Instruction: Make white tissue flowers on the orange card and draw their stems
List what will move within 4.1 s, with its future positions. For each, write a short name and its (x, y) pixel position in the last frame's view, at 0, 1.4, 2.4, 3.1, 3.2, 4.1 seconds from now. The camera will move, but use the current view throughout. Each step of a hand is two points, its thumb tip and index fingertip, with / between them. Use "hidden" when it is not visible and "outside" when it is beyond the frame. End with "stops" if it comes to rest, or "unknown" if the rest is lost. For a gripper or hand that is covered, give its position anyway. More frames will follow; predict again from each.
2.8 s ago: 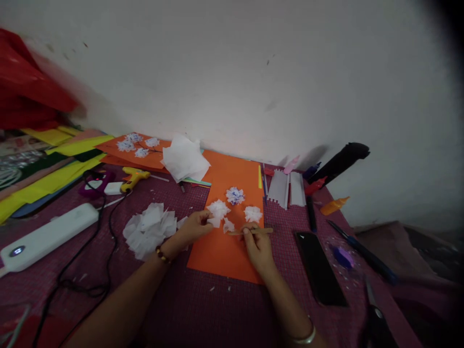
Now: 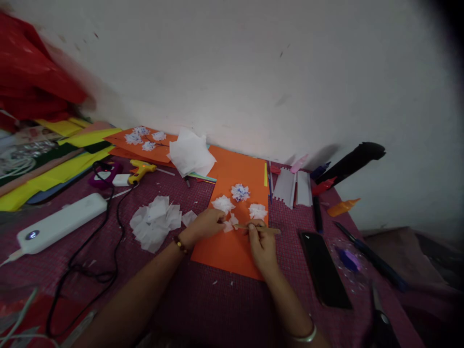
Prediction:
wooden stick: (258, 229) (265, 220) (258, 223) (259, 219) (261, 221) (256, 220)
small white tissue square: (189, 218) (189, 218) (217, 205) (214, 208) (214, 210) (219, 218)
left hand: (224, 225)/(220, 228) (187, 208)/(187, 210) (212, 210)/(208, 209) (212, 212)/(208, 214) (214, 212)/(208, 215) (220, 219)/(215, 223)
right hand: (250, 225)/(243, 234) (263, 216)/(260, 221) (256, 217)/(253, 223) (256, 214)/(253, 220) (259, 215)/(256, 221) (255, 215)/(253, 221)

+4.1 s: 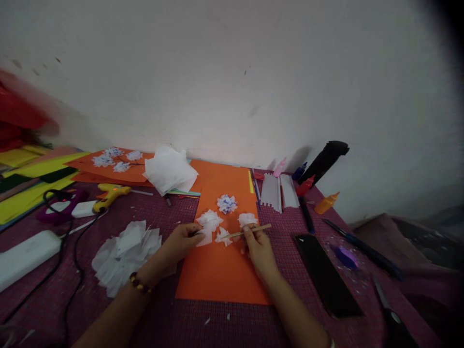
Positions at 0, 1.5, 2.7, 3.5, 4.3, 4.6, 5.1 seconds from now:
wooden stick: (246, 232) (235, 243) (256, 235) (238, 247) (212, 281) (232, 247) (258, 237)
small white tissue square: (204, 237) (220, 238) hidden hidden hidden hidden hidden
small white tissue square: (170, 270) (170, 270) (173, 265) (208, 258) (196, 258) (197, 256) (198, 251)
left hand: (206, 238)/(202, 243) (194, 218)/(192, 219) (163, 282)/(171, 280) (205, 259)/(205, 261) (192, 260)/(189, 261) (193, 258)/(190, 260) (196, 254)/(193, 254)
right hand: (244, 226)/(244, 234) (228, 246)/(223, 248) (245, 235)/(244, 242) (235, 247)/(231, 254) (216, 267)/(213, 271) (228, 248)/(224, 253) (252, 231)/(249, 241)

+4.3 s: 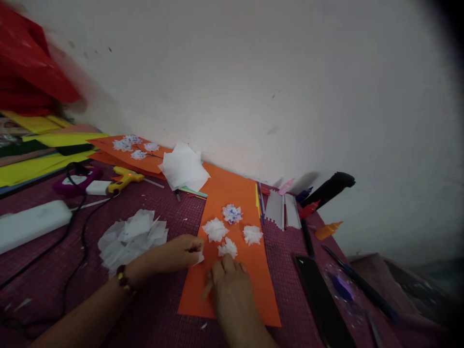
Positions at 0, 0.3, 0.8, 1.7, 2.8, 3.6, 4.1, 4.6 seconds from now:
wooden stick: (210, 284) (239, 253) (266, 247) (249, 243) (253, 251) (250, 249) (247, 247) (253, 246)
small white tissue square: (200, 257) (200, 256) (203, 251) (209, 251) (215, 258) stops
left hand: (196, 258)/(194, 259) (198, 257)/(195, 258) (202, 253)/(199, 253) (211, 255)/(201, 250) (215, 263)/(209, 260) stops
right hand: (216, 271)/(213, 275) (235, 253)/(229, 258) (261, 241)/(255, 250) (248, 238)/(242, 249) (251, 244)/(246, 259) (246, 245)/(242, 255) (252, 240)/(246, 251) (252, 238)/(246, 251)

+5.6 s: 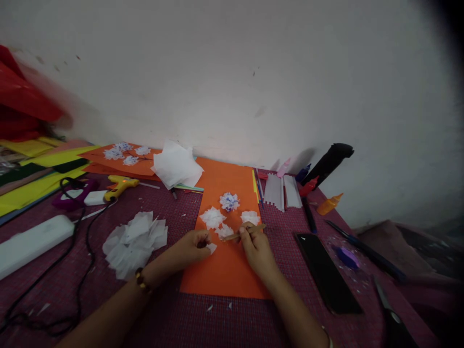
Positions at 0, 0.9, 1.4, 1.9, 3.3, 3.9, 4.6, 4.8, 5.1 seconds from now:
wooden stick: (244, 233) (250, 230) (243, 230) (244, 228) (244, 236) (243, 236) (256, 228) stops
small white tissue square: (212, 247) (211, 247) (211, 248) (225, 240) (227, 233) (227, 232) hidden hidden hidden
left hand: (211, 253)/(207, 250) (211, 252)/(206, 249) (214, 251)/(207, 250) (223, 244)/(220, 243) (231, 237)/(222, 237) (215, 248)/(213, 241) (164, 252)/(167, 256) (151, 236)/(155, 236) (147, 222)/(149, 227)
right hand: (242, 228)/(237, 241) (248, 224)/(243, 235) (241, 225)/(237, 235) (243, 224)/(238, 235) (242, 231)/(235, 244) (240, 231)/(233, 241) (253, 223)/(248, 227) stops

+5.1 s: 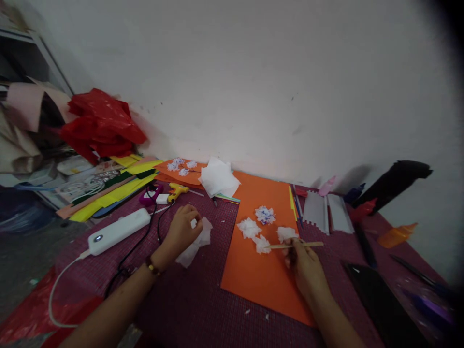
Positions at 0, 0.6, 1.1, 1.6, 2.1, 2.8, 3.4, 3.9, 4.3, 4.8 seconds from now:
wooden stick: (296, 246) (287, 245) (288, 245) (290, 248) (287, 245) (304, 245) (285, 252) (292, 248) (298, 245) (305, 243)
small white tissue square: (194, 223) (274, 259) (271, 252) (253, 226) (254, 242) (265, 249) (265, 246) (263, 245) (265, 245) hidden
left hand: (200, 221)/(201, 225) (273, 247)/(270, 251) (269, 248)/(265, 247) (252, 222)/(247, 223) (253, 239)/(250, 239) (261, 246)/(259, 248) (253, 227)/(248, 236) (253, 231)/(249, 240) (256, 235)/(251, 242) (258, 248)/(263, 252)
right hand: (293, 238)/(287, 244) (278, 251)/(285, 253) (282, 249)/(286, 250) (287, 241)/(276, 249) (284, 238)/(275, 244) (299, 237)/(291, 246) (278, 249)/(271, 255) (284, 247)/(275, 253) (299, 238)/(291, 245) (307, 237)/(300, 243)

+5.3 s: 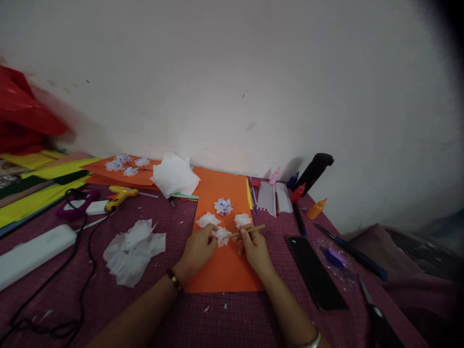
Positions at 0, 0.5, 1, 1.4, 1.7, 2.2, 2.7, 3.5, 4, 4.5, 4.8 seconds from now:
wooden stick: (246, 232) (247, 232) (254, 231) (246, 234) (250, 231) (255, 229) (256, 228) (253, 230) (249, 233) stops
small white tissue square: hidden hidden hidden hidden hidden hidden hidden (156, 241) (179, 239) (198, 236) (210, 235)
left hand: (212, 239)/(218, 232) (212, 240)/(216, 239) (212, 242)/(214, 245) (211, 241)/(211, 245) (209, 240)/(210, 243) (210, 242)/(219, 241) (174, 206)/(176, 204) (156, 236)/(152, 240) unknown
right hand: (243, 228)/(240, 233) (243, 227)/(241, 233) (251, 225)/(248, 231) (245, 228)/(242, 235) (246, 226)/(244, 232) (254, 223)/(251, 230) (250, 225)/(248, 228) (247, 227)/(244, 230) (244, 229)/(243, 237) (241, 232)/(238, 241) (242, 229)/(238, 236)

